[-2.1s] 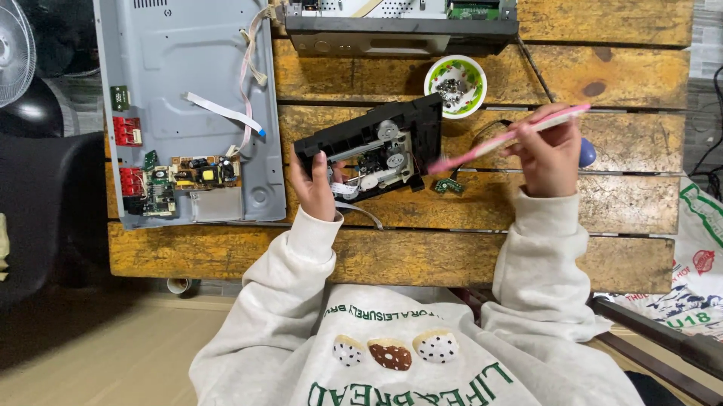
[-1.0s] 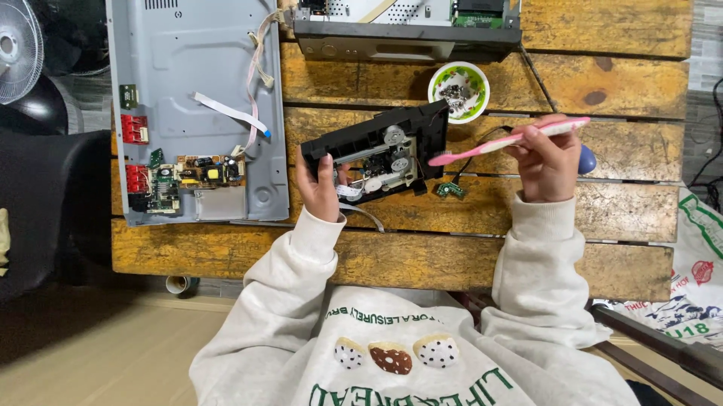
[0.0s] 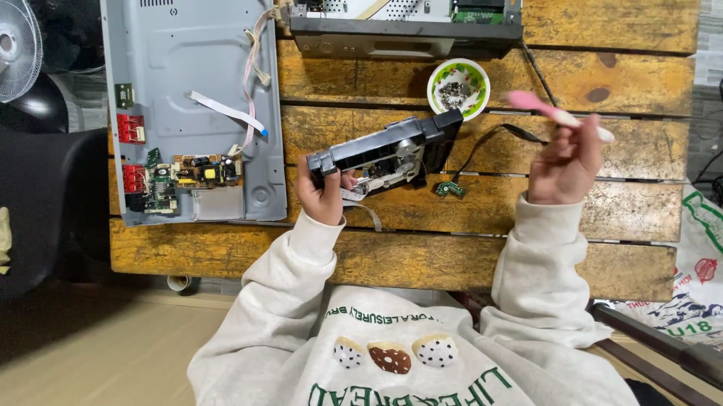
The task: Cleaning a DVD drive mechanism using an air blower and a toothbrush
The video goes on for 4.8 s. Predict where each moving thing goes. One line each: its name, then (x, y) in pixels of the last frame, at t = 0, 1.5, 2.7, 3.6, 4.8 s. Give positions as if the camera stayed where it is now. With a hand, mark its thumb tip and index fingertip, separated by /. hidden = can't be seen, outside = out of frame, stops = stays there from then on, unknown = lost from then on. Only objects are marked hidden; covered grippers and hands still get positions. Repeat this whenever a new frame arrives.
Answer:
pink and white toothbrush: (559, 116) (493, 150) (494, 170) (500, 169) (509, 153)
left hand: (332, 168)/(332, 165) (303, 144)/(330, 143) (309, 140)/(346, 151) (300, 144)/(339, 153) (303, 148)/(335, 172)
right hand: (588, 122)/(580, 126) (598, 196)/(526, 191) (585, 144)/(565, 165) (567, 145)/(551, 162) (571, 146)/(565, 159)

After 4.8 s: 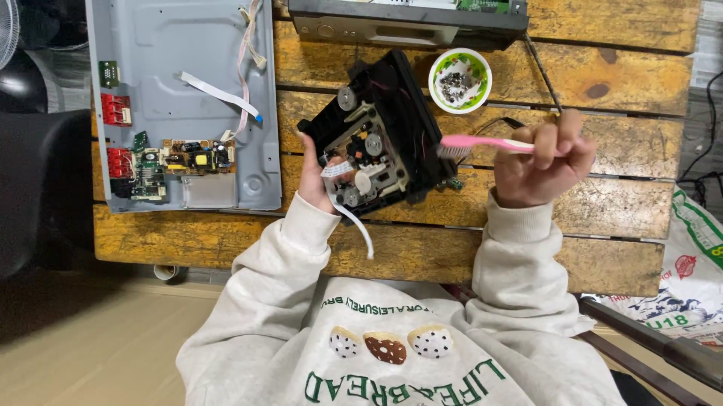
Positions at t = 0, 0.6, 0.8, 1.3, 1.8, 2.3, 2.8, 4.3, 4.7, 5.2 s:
black DVD drive mechanism: (376, 135) (368, 125) (374, 135) (363, 134) (361, 129) (364, 128) (365, 125) (374, 137) stops
pink and white toothbrush: (511, 145) (446, 166) (443, 185) (414, 184) (413, 189) (421, 188) (442, 191) (385, 239) (371, 259) (407, 233)
left hand: (299, 134)/(331, 161) (302, 135)/(339, 151) (311, 145)/(334, 157) (302, 162)/(320, 174) (303, 150)/(315, 161) (306, 145)/(310, 153) (308, 142)/(326, 144) (315, 151)/(321, 167) (320, 146)/(320, 162) (306, 137)/(314, 162)
right hand: (573, 140)/(567, 153) (461, 230)/(443, 229) (420, 256)/(412, 242) (393, 244)/(394, 233) (400, 241)/(403, 238) (426, 246)/(426, 245) (480, 250)/(455, 248) (394, 285)/(398, 283) (381, 298)/(389, 294) (410, 281)/(414, 276)

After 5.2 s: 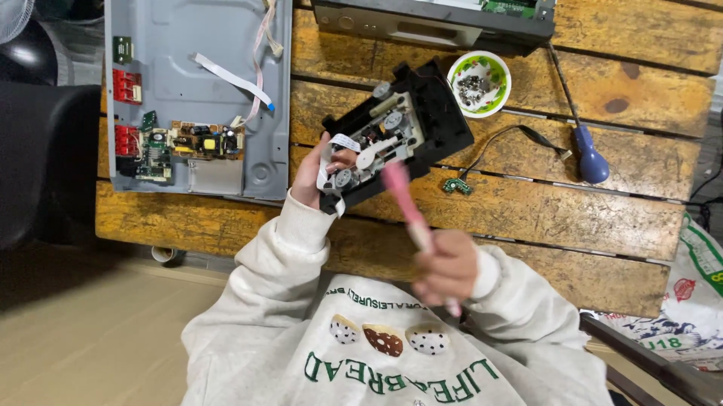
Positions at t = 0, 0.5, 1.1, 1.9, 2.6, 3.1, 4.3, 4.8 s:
black DVD drive mechanism: (393, 135) (383, 135) (384, 146) (395, 162) (408, 178) (406, 165) stops
pink and white toothbrush: (420, 235) (409, 230) (468, 192) (458, 190) (453, 220) (456, 206) (452, 252) (454, 208)
left hand: (323, 129)/(329, 155) (307, 132)/(314, 120) (314, 135)/(313, 114) (342, 126)/(331, 124) (388, 224)/(375, 136) (396, 217)/(373, 133) (398, 218)/(369, 140) (397, 216)/(369, 140)
right hand: (421, 283)/(424, 279) (413, 274)/(422, 274) (483, 224)/(474, 236) (468, 234)/(454, 225) (446, 255)/(440, 254) (449, 254)/(448, 251) (440, 265)/(439, 272) (444, 235)/(439, 244)

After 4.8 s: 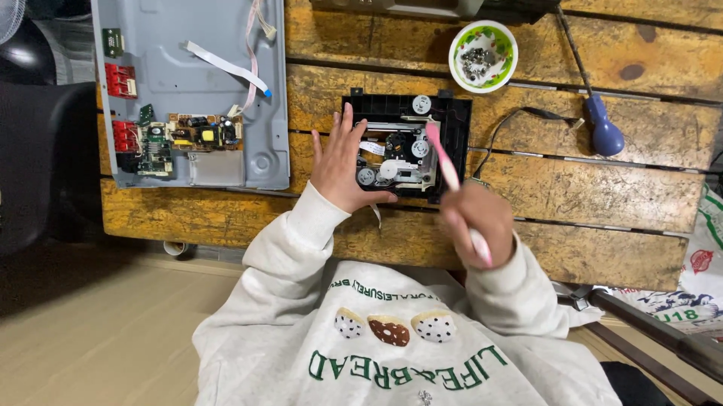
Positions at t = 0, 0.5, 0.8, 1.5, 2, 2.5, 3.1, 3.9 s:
pink and white toothbrush: (455, 187) (445, 212) (427, 177) (433, 171) (453, 166) (479, 163) (429, 176) (416, 192)
left hand: (398, 198)/(366, 121) (398, 200)/(366, 122) (396, 201)/(360, 115) (385, 200)/(354, 109) (389, 198)/(364, 114) (388, 199)/(364, 122) (385, 195)/(359, 120) (380, 193)/(356, 119)
right hand: (446, 215)/(441, 224) (442, 226)/(445, 243) (425, 199)/(423, 211) (434, 172)/(420, 187) (457, 169)/(439, 179) (476, 167)/(457, 178) (426, 184)/(416, 178) (409, 195)/(398, 202)

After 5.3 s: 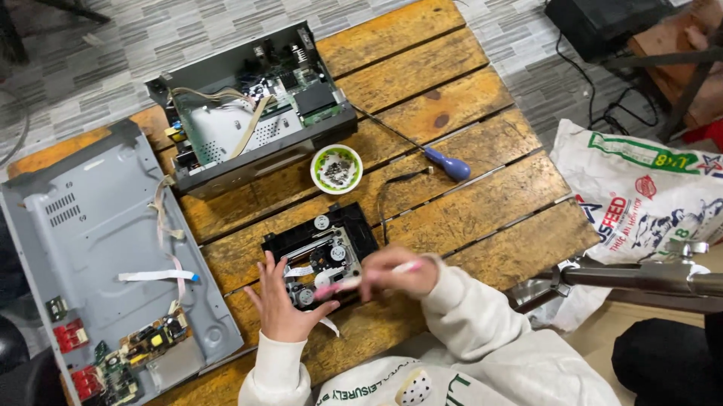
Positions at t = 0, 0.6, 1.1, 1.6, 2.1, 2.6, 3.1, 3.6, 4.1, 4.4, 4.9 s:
pink and white toothbrush: (368, 279) (363, 278) (355, 281) (365, 267) (394, 248) (366, 280) (385, 246) (356, 275) (365, 258) (347, 258) (343, 274)
left hand: (337, 306)/(283, 259) (339, 306)/(284, 260) (339, 305)/(285, 260) (339, 306)/(287, 261) (344, 308)/(290, 261) (341, 309)/(289, 260) (341, 307)/(290, 262) (342, 309)/(291, 263) (339, 307)/(274, 260) stops
right hand: (369, 278)/(364, 293) (369, 272)/(372, 255) (360, 271)/(364, 265) (366, 256)/(372, 249) (389, 233)/(399, 228) (371, 270)/(374, 262) (387, 246)/(393, 246) (374, 264)/(371, 263) (375, 248)/(373, 251) (356, 266)/(352, 267) (350, 274)/(351, 277)

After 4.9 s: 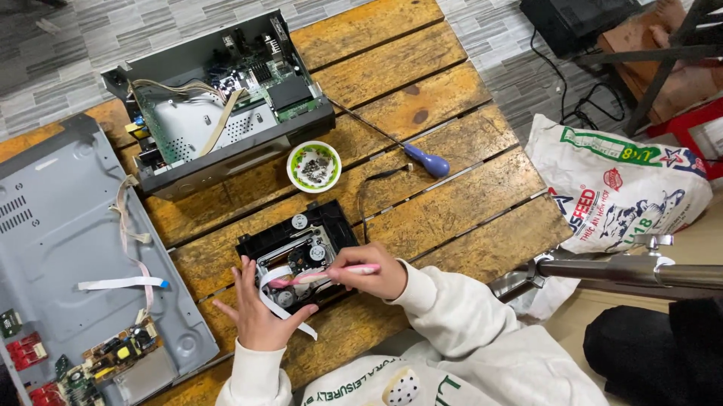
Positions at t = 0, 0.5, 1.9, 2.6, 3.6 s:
pink and white toothbrush: (324, 275) (327, 276) (358, 251) (357, 249) (351, 261)
left hand: (316, 309)/(250, 261) (318, 309)/(262, 260) (322, 308)/(268, 265) (322, 306)/(286, 262) (323, 317)/(301, 276)
right hand: (331, 275)/(332, 278) (337, 264)/(340, 272) (367, 238)/(369, 250) (375, 231)/(375, 243) (376, 239)/(372, 246)

